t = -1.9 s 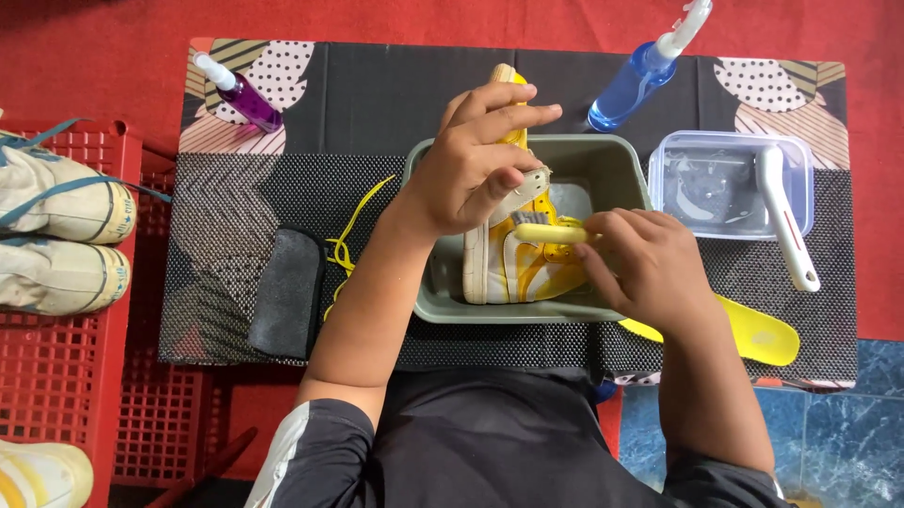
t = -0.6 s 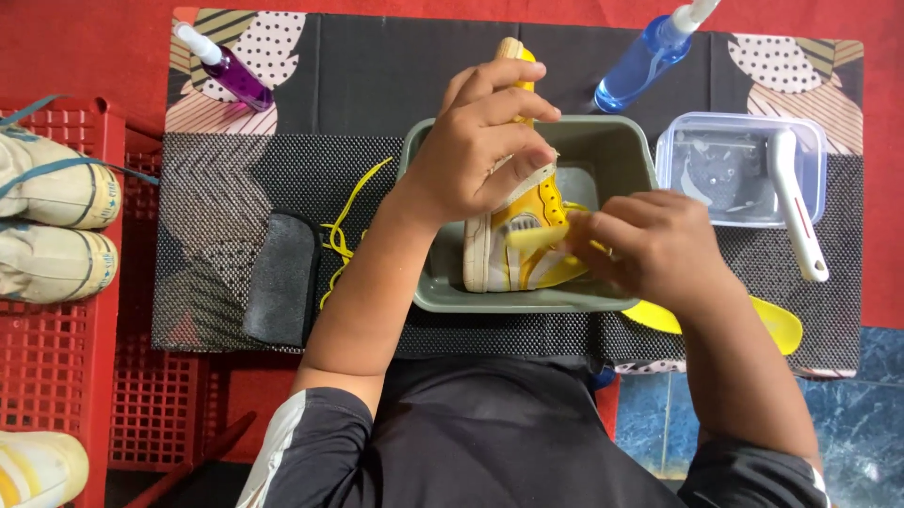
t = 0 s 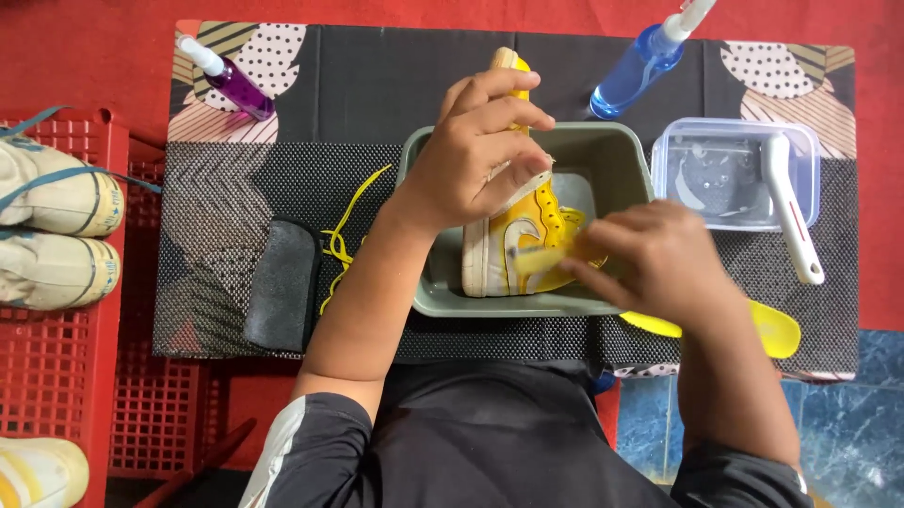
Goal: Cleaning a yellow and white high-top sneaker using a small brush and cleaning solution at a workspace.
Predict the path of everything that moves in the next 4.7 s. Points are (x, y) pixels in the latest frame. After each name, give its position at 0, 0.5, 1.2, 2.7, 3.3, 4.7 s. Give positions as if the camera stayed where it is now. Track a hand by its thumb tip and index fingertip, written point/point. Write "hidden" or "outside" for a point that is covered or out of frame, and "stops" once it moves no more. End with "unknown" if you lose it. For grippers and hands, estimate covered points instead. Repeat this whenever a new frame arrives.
small yellow brush: (551, 258) (549, 243) (552, 267) (560, 247) (565, 240) (568, 216)
right hand: (562, 261)/(584, 255) (551, 242)/(583, 244) (556, 264)/(583, 261) (563, 248)/(593, 234) (569, 237)/(600, 225) (569, 224)/(600, 208)

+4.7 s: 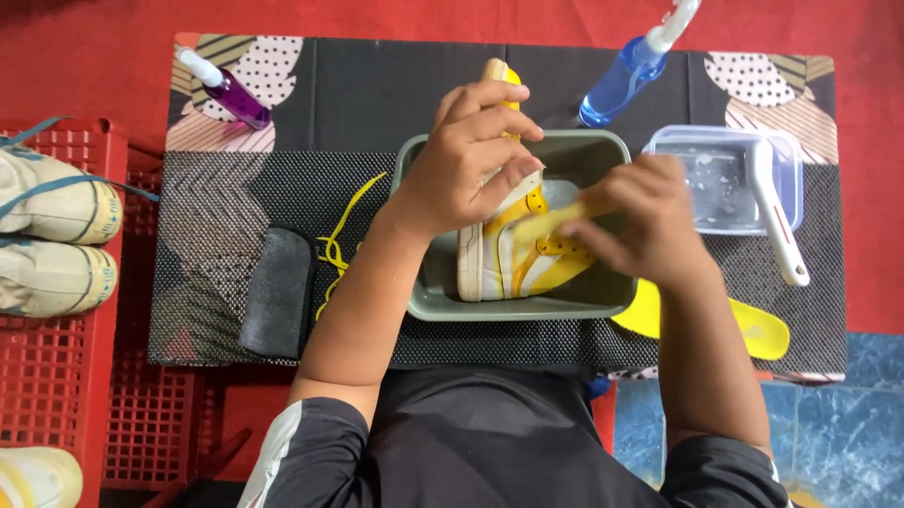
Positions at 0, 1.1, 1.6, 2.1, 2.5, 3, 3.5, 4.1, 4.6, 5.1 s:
small yellow brush: (557, 220) (557, 231) (577, 213) (558, 242) (579, 214) (567, 243) (580, 198) (573, 205) (556, 236) (581, 205)
right hand: (558, 227)/(588, 211) (562, 237)/(584, 223) (580, 221)/(609, 204) (564, 247)/(594, 236) (581, 221)/(606, 202) (570, 248)/(595, 231) (585, 204)/(606, 189) (572, 209)/(587, 198) (558, 242)/(580, 228) (584, 210)/(602, 198)

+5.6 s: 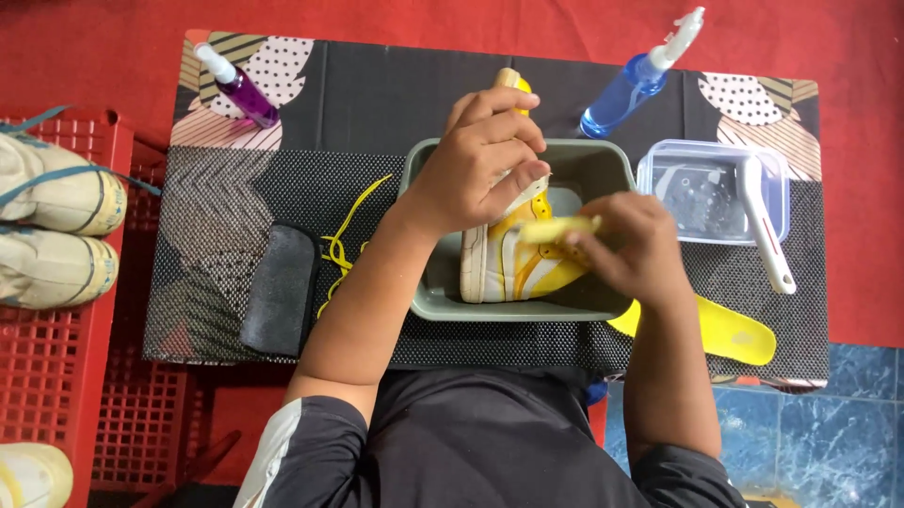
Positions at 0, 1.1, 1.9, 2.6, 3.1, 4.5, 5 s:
small yellow brush: (562, 229) (579, 211) (552, 252) (567, 233) (569, 215) (584, 199) (577, 209)
right hand: (569, 233)/(582, 219) (581, 218)/(607, 207) (553, 261)/(574, 241) (570, 240)/(599, 231) (566, 226)/(590, 205) (581, 206)/(608, 193) (577, 211)/(602, 201)

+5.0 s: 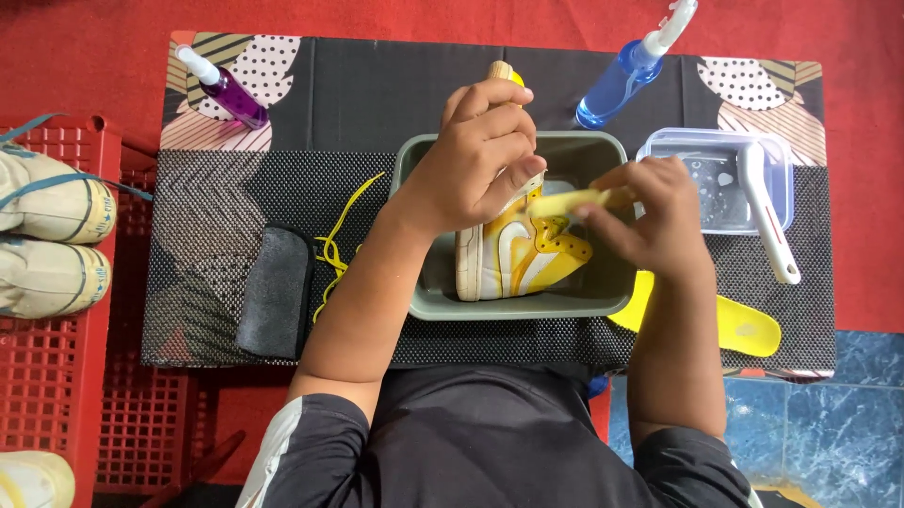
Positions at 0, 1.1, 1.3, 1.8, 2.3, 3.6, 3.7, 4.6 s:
small yellow brush: (572, 203) (561, 239) (574, 209) (565, 232) (551, 220) (557, 266) (553, 251) (554, 243)
right hand: (572, 206)/(597, 195) (560, 243)/(583, 230) (570, 215)/(593, 200) (565, 239)/(591, 226) (551, 226)/(572, 210) (562, 272)/(584, 258) (557, 262)/(584, 249) (562, 247)/(593, 245)

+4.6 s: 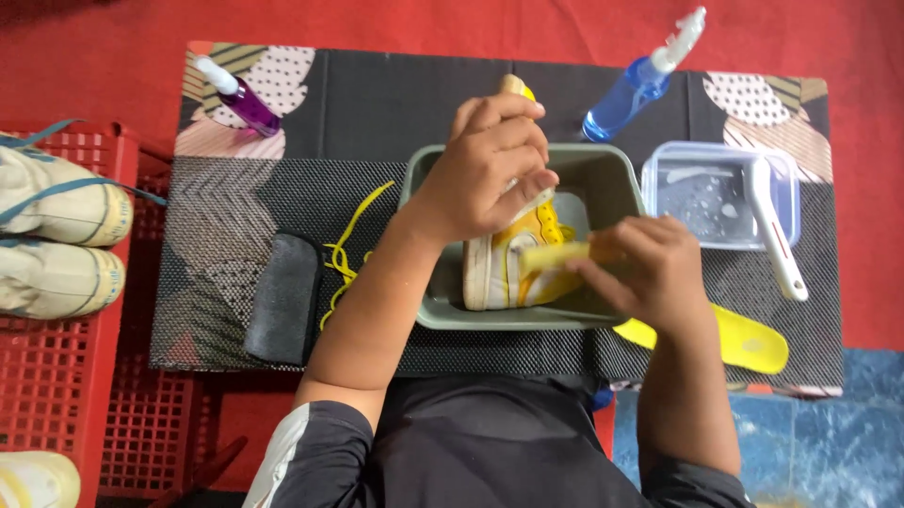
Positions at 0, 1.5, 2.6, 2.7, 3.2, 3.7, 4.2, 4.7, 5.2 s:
small yellow brush: (562, 255) (535, 248) (538, 251) (524, 295) (523, 288) (538, 258) (529, 267) (537, 276) (542, 286)
right hand: (570, 259)/(602, 258) (566, 262)/(553, 258) (570, 273)/(558, 256) (553, 309)/(537, 295) (553, 305)/(540, 287) (573, 275)/(558, 260) (558, 280)/(545, 268) (572, 290)/(554, 275) (576, 295)/(558, 281)

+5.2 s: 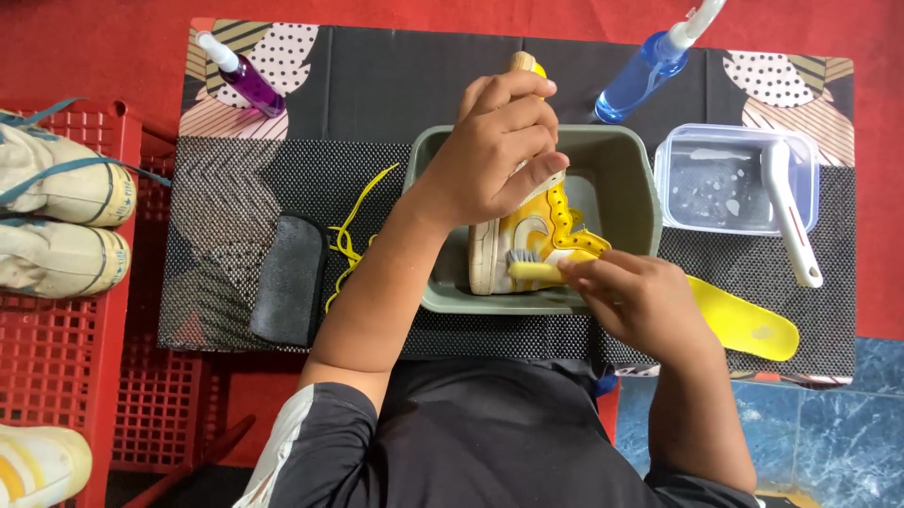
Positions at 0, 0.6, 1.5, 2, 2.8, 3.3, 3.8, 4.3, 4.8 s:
small yellow brush: (547, 272) (546, 279) (550, 273) (549, 243) (524, 249) (543, 231) (557, 227) (533, 242) (565, 216)
right hand: (581, 282)/(563, 268) (579, 286)/(561, 271) (589, 283)/(565, 267) (589, 252)/(570, 242) (548, 256)/(538, 246) (576, 240)/(563, 230) (591, 234)/(580, 217) (557, 250)/(548, 239) (597, 228)/(587, 208)

